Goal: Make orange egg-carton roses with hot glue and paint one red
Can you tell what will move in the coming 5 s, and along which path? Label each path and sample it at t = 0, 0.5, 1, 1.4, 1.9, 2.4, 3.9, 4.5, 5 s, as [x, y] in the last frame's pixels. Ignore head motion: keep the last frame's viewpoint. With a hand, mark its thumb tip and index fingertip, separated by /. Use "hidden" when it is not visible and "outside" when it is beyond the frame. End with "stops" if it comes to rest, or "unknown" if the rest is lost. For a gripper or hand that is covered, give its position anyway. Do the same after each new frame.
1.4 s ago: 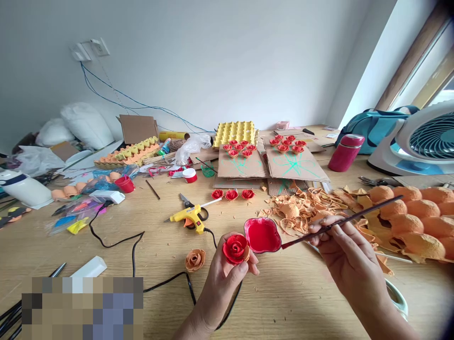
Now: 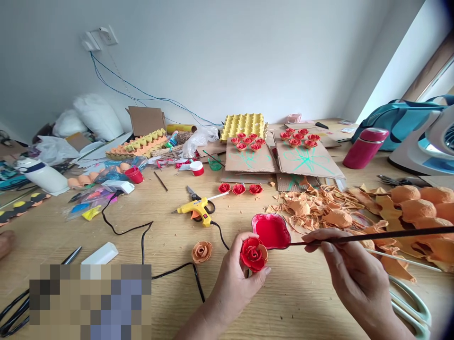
red-painted egg-carton rose: [254, 254] [259, 262] [263, 267] [262, 266] [263, 266] [262, 265] [250, 252] [251, 251] [254, 255]
long dark paintbrush: [362, 237] [350, 279] [352, 281] [351, 277] [352, 280] [352, 283] [343, 244] [360, 241] [344, 292]
left hand: [268, 270]/[258, 242] [269, 275]/[264, 247] [272, 283]/[271, 253] [272, 280]/[270, 252] [272, 282]/[270, 253] [270, 279]/[269, 251] [259, 265]/[252, 237] [262, 265]/[255, 240] [271, 271]/[260, 243]
right hand: [323, 244]/[311, 242] [325, 278]/[308, 271] [313, 281]/[298, 277] [322, 281]/[309, 273] [317, 280]/[301, 272] [317, 280]/[304, 277] [309, 247]/[297, 245] [320, 248]/[308, 244] [312, 282]/[295, 282]

